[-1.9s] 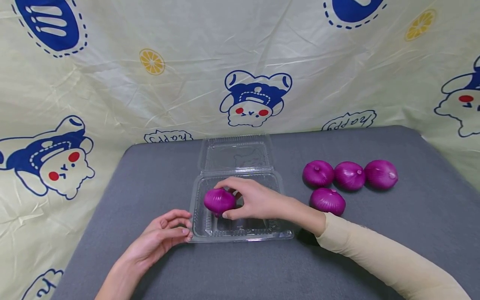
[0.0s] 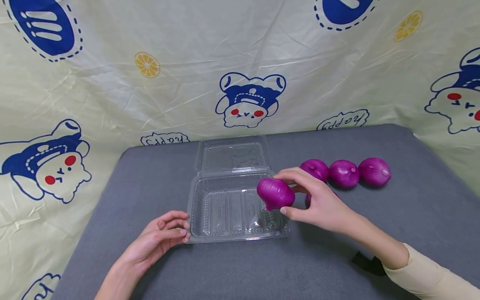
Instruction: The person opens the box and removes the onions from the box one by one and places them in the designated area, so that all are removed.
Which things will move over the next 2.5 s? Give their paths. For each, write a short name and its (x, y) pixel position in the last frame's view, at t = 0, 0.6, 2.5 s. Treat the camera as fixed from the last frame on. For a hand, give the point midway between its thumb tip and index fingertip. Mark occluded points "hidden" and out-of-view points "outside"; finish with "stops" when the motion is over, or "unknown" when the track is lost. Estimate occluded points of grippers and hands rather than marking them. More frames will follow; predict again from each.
purple onion: (275, 193) (308, 193) hidden
right hand: (289, 195) (322, 192) unknown

